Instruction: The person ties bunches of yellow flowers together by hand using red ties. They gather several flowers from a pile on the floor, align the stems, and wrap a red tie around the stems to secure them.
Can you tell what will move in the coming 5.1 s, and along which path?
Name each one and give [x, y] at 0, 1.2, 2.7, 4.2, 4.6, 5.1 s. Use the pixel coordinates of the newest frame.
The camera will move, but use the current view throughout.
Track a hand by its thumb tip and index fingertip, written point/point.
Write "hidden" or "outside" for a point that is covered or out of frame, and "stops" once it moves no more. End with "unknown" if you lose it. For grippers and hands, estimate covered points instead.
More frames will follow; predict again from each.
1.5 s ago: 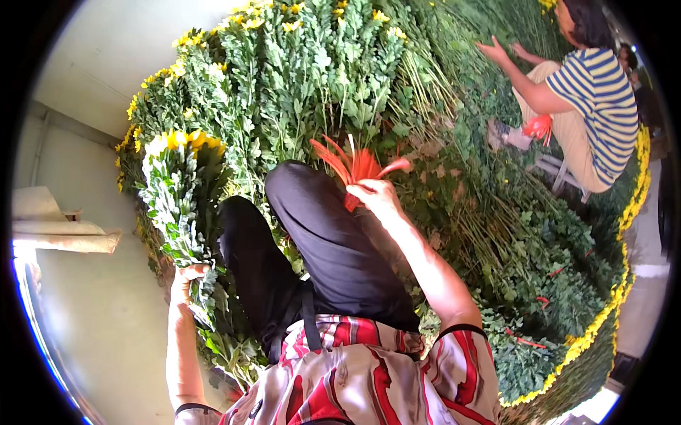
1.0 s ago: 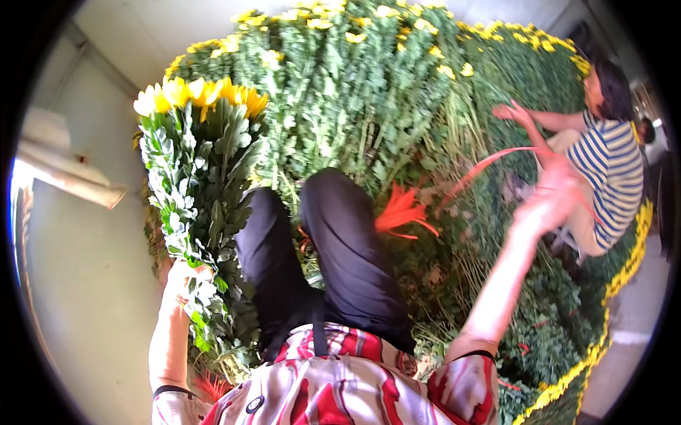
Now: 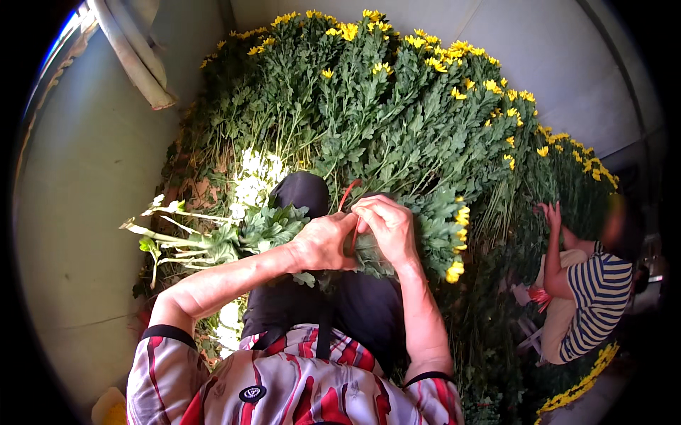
red tie: [349, 200] [345, 211] [323, 234] [342, 213] [340, 221] [339, 228]
left hand: [357, 246]/[348, 236] [356, 208]/[356, 220] [317, 209]/[310, 204] [340, 234]/[355, 234] [342, 243]/[348, 234] [340, 234]/[350, 219]
right hand: [361, 209]/[360, 210] [367, 219]/[359, 214] [378, 271]/[384, 265] [356, 243]/[361, 235] stops

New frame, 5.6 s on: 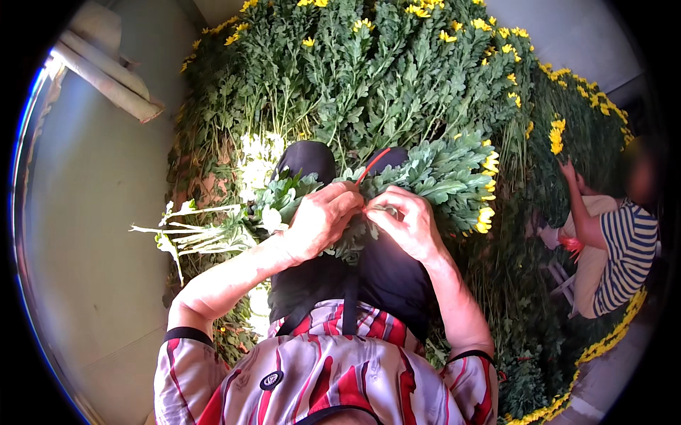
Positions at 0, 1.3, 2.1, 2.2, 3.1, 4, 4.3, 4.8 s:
bunch of yellow flowers: [349, 208] [175, 340] [484, 203] [487, 204] [490, 373] [567, 147] stops
red tie: [361, 197] hidden [514, 217] [522, 224] [490, 369] hidden hidden hidden
bunch of yellow flowers: hidden hidden hidden hidden hidden hidden [425, 101] [411, 82]
left hand: [355, 215]/[360, 204] [275, 188]/[278, 143] [205, 99]/[215, 78] [208, 69]/[219, 56] [270, 98]/[266, 101] [369, 160]/[374, 142] [374, 147]/[378, 130] [387, 71]/[368, 67]
right hand: [373, 214]/[373, 210] [532, 221]/[509, 196] [539, 230]/[518, 203] [544, 242]/[522, 212] [492, 362]/[486, 360] [454, 120]/[463, 125] [403, 112]/[423, 120] [393, 135]/[397, 135]

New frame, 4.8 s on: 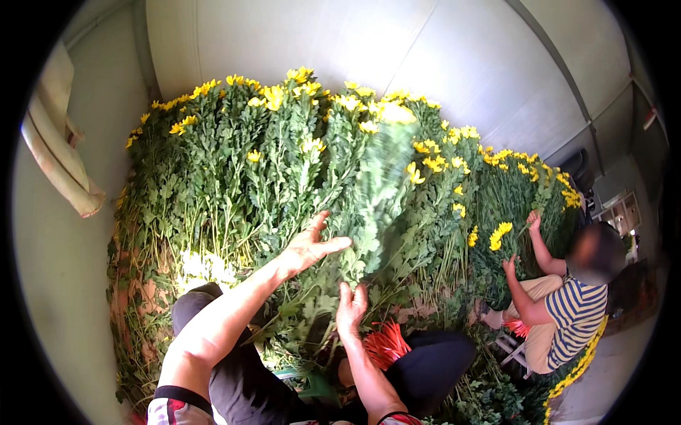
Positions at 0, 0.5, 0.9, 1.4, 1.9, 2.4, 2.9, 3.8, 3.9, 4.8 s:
bunch of yellow flowers: [367, 223] [299, 244] [289, 241] [262, 241] [265, 239] [271, 226] [269, 193] [283, 203] [310, 202] [265, 201]
left hand: [349, 242]/[325, 215] [294, 227]/[277, 221] [304, 249]/[302, 250] [272, 242]/[277, 245] [272, 247]/[276, 247] [288, 242]/[293, 244] [292, 214]/[294, 202] [296, 223]/[298, 220] [306, 222]/[307, 220] [276, 214]/[282, 215]
right hand: [347, 283]/[350, 280] [319, 307]/[329, 293] [345, 257]/[341, 260] [346, 256]/[355, 261] [332, 238]/[348, 237] [383, 232]/[388, 229] [398, 172]/[405, 163] [376, 234]/[390, 227] [406, 244]/[419, 244] [298, 301]/[298, 282]

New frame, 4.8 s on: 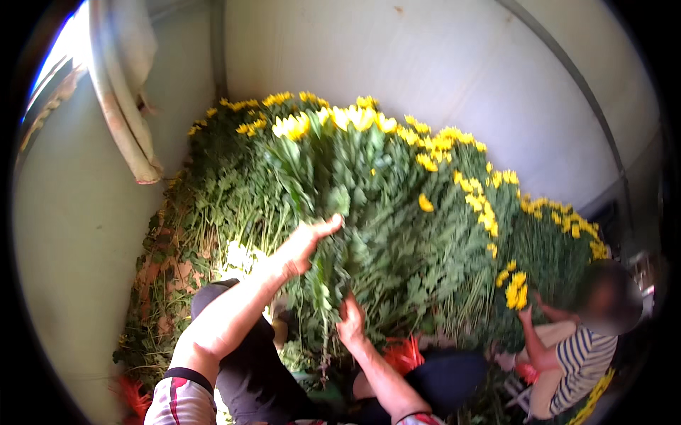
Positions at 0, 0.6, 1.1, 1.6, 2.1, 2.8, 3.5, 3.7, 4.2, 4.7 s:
bunch of yellow flowers: [328, 207] [207, 225] [231, 218] [268, 212] [292, 205] [271, 210] [256, 208] [266, 205] [286, 207] [341, 238]
left hand: [341, 217]/[342, 221] [216, 201]/[222, 206] [241, 211]/[240, 210] [282, 219]/[283, 218] [308, 212]/[311, 217] [294, 232]/[287, 213] [270, 222]/[270, 219] [282, 225]/[279, 213] [299, 231]/[297, 214] [337, 279]/[338, 253]
right hand: [336, 303]/[340, 285] [304, 256]/[316, 247] [338, 256]/[339, 253] [380, 247]/[375, 249] [409, 233]/[394, 224] [294, 256]/[295, 253] [332, 241]/[350, 232] [325, 238]/[342, 232] [326, 264]/[332, 238] [350, 287]/[377, 242]

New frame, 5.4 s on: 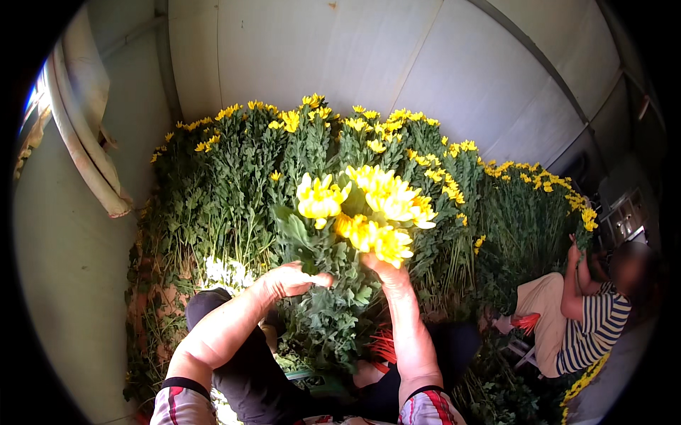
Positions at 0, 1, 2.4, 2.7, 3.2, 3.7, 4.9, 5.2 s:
bunch of yellow flowers: [343, 266] [291, 235] [253, 225] [255, 227] [256, 225] [262, 224] [256, 230] [252, 231]
left hand: [331, 283]/[340, 266] [300, 267]/[303, 259] [271, 238]/[268, 236] [271, 244]/[268, 240] [273, 244]/[268, 239] [278, 245]/[275, 241] [277, 243]/[275, 241] [273, 242]/[271, 242]
right hand: [357, 257]/[365, 226] [353, 231]/[366, 210] [385, 263]/[396, 260] [356, 271]/[369, 262] [344, 268]/[355, 264] [377, 252]/[387, 247] [323, 259]/[339, 253] [332, 254]/[352, 243]

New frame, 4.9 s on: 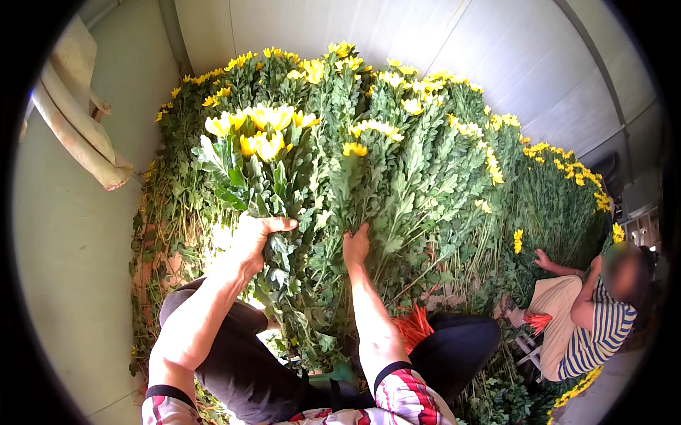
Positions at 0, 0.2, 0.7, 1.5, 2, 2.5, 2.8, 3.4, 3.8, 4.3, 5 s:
bunch of yellow flowers: [266, 207] [261, 207] [273, 205] [257, 207] [254, 197] [283, 190] [325, 186] [367, 210] [407, 267] [333, 332] [359, 346]
left hand: [292, 224]/[289, 220] [287, 222]/[284, 221] [296, 222]/[296, 220] [283, 226]/[279, 214] [283, 212]/[279, 205] [305, 204]/[298, 192] [316, 195]/[319, 192] [345, 256]/[346, 243] [295, 235]/[329, 201] [327, 358]/[331, 310] [323, 376]/[349, 304]
right hand: [344, 232]/[362, 225] [355, 228]/[379, 218] [347, 216]/[354, 206] [299, 271]/[305, 240] [358, 233]/[384, 210] [408, 248]/[419, 229] [348, 268]/[354, 245] [344, 311]/[363, 290] [447, 375]/[456, 351] [372, 382]/[349, 378] [365, 364]/[395, 314]

